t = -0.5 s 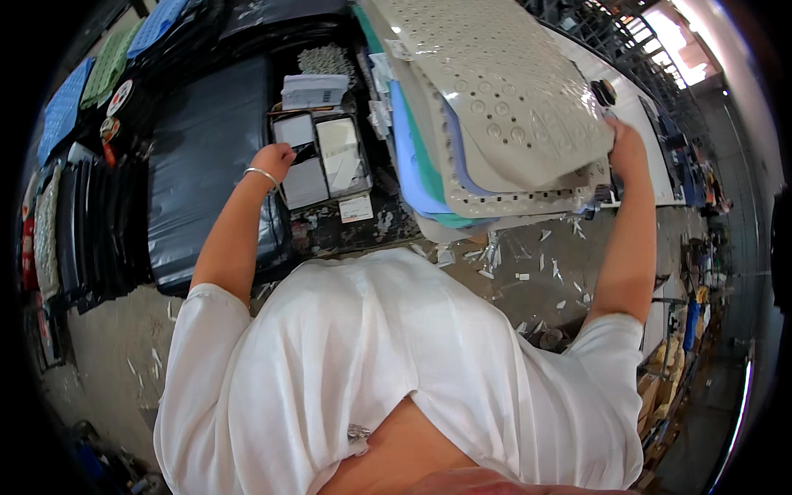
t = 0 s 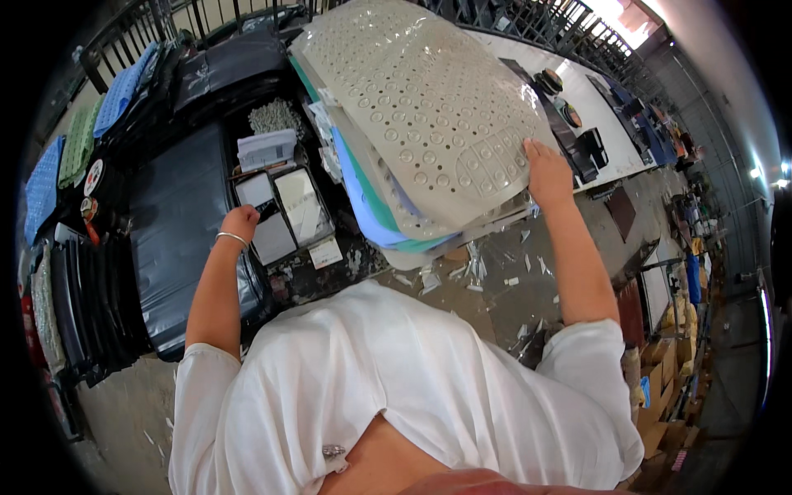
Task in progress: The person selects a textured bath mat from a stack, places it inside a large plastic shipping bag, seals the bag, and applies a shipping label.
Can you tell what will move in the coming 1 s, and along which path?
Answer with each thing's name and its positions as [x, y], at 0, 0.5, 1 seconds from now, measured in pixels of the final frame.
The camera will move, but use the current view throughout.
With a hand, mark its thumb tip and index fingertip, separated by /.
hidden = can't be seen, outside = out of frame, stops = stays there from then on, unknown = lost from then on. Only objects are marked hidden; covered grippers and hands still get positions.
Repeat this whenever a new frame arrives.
beige textured bath mat: [424, 101] [428, 98] [462, 124]
small black card: [266, 210] [344, 98] [382, 77]
left hand: [257, 213]/[254, 216] [329, 98]/[333, 99] [371, 74]/[371, 77]
right hand: [536, 161]/[529, 141] [557, 151]/[544, 125] [620, 194]/[614, 173]

